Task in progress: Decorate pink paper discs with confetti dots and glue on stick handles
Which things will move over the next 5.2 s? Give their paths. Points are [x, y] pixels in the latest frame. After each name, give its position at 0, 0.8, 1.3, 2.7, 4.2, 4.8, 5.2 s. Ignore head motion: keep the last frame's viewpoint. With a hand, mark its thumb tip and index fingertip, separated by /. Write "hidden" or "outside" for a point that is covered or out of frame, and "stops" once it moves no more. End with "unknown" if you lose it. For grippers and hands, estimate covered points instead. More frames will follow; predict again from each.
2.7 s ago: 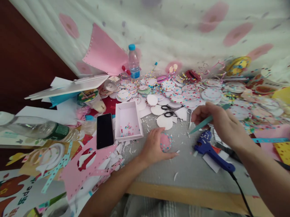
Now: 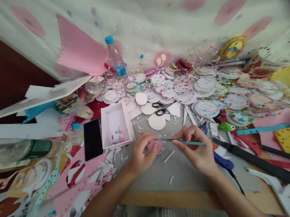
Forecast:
teal tweezers: [181, 142] [183, 143] [177, 168] [153, 178] [160, 181] [195, 154] [189, 153]
blue hot glue gun: [217, 157] [217, 157] [217, 157] [193, 164] [208, 148] stops
left hand: [157, 143]/[160, 140] [155, 141]/[158, 140] [166, 154]/[176, 163] [155, 166]/[156, 179] [155, 160]/[162, 173] [160, 145]/[163, 143] [161, 153]/[163, 134]
right hand: [175, 139]/[188, 142] [174, 141]/[189, 144] [183, 170]/[182, 182] [182, 170]/[181, 162] [195, 169]/[197, 158] [186, 147]/[192, 154] [183, 147]/[193, 152]

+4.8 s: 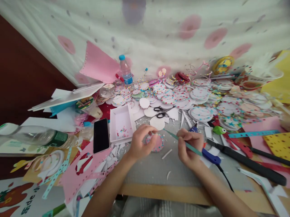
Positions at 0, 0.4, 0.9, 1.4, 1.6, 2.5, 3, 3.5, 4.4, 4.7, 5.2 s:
teal tweezers: [185, 143] [181, 143] [178, 149] [178, 152] [178, 155] [177, 159] [178, 157] [180, 155] [184, 143] [183, 143] [183, 140]
left hand: [158, 136]/[160, 135] [159, 147]/[161, 130] [162, 150]/[163, 133] [162, 149]/[163, 133] [161, 148]/[163, 133] [157, 146]/[162, 135] [157, 145]/[161, 134] [158, 146]/[162, 135] [160, 145]/[159, 134] stops
right hand: [178, 138]/[182, 143] [177, 139]/[184, 143] [172, 144]/[182, 149] [171, 149]/[181, 153] [171, 151]/[182, 156] [170, 153]/[180, 163] [171, 151]/[181, 161] [173, 150]/[184, 158] [172, 138]/[179, 140] stops

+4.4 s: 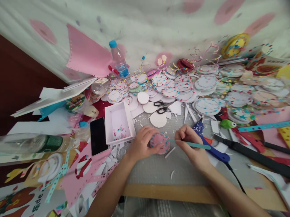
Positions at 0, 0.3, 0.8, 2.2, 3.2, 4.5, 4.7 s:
teal tweezers: [190, 144] [189, 144] [188, 141] [188, 144] [202, 140] [120, 119] [151, 119]
left hand: [162, 145]/[161, 134] [162, 146]/[162, 134] [163, 146]/[162, 134] [163, 147]/[162, 134] [165, 150]/[161, 137] [166, 155]/[163, 136] [163, 151]/[161, 137]
right hand: [176, 138]/[184, 140] [175, 139]/[183, 139] [175, 137]/[183, 137] [175, 138]/[184, 140] [186, 133]/[190, 130] [114, 123]/[120, 119] [140, 121]/[151, 118]

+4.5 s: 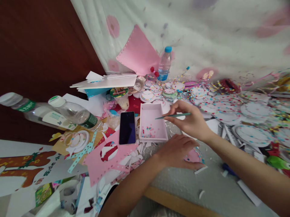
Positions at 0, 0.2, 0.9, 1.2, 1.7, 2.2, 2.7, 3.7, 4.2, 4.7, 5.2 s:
teal tweezers: [174, 116] [218, 126] [230, 147] [228, 148] [221, 147] [209, 146] [214, 145] [227, 148] [245, 151] [231, 197] [187, 182]
blue hot glue gun: [228, 169] [228, 169] [228, 169] [228, 169] [228, 169] [228, 169] [228, 169] [228, 169] [228, 169] [228, 169] [239, 168]
left hand: [206, 168]/[202, 147] [205, 163]/[202, 148] [193, 143]/[198, 141] [194, 143]/[198, 142] [190, 140]/[192, 126] [188, 141]/[189, 124] [190, 138]/[193, 128] [192, 141]/[193, 143] [195, 140]/[197, 142] [225, 176]/[235, 192] [187, 165]/[187, 178]
right hand: [165, 117]/[173, 116] [201, 124]/[215, 124] [221, 143]/[236, 148] [219, 144]/[237, 150] [210, 144]/[225, 148] [199, 143]/[213, 146] [205, 142]/[222, 147] [216, 144]/[235, 149] [231, 145]/[260, 155] unknown

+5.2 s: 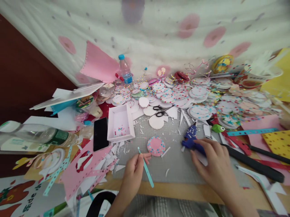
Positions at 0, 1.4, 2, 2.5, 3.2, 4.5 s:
teal tweezers: [146, 168] [154, 160] [156, 159] [155, 158] [155, 176] [182, 138]
blue hot glue gun: [195, 143] [203, 163] [197, 161] [195, 160] [198, 147] [195, 142]
left hand: [144, 153]/[148, 164] [156, 162]/[154, 178] [157, 163]/[155, 178] [156, 163]/[155, 179] [154, 155]/[158, 172] [156, 132]/[157, 133]
right hand: [193, 154]/[192, 144] [191, 167]/[192, 161] [186, 166]/[185, 161] [184, 162]/[187, 162] [200, 152]/[202, 141] [177, 136]/[182, 139]

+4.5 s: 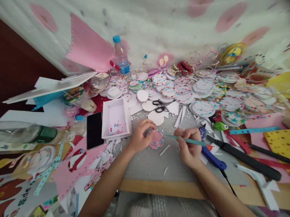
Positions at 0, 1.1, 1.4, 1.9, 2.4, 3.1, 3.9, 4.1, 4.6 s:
teal tweezers: [185, 140] [179, 146] [179, 146] [177, 151] [176, 151] [175, 151] [197, 139] [197, 138] [185, 126]
right hand: [180, 137]/[185, 140] [172, 144]/[178, 146] [171, 144]/[177, 146] [171, 148]/[176, 154] [169, 148]/[175, 156] [169, 148]/[174, 156] [190, 134]/[197, 138] [189, 132]/[196, 137] [182, 128]/[185, 125]

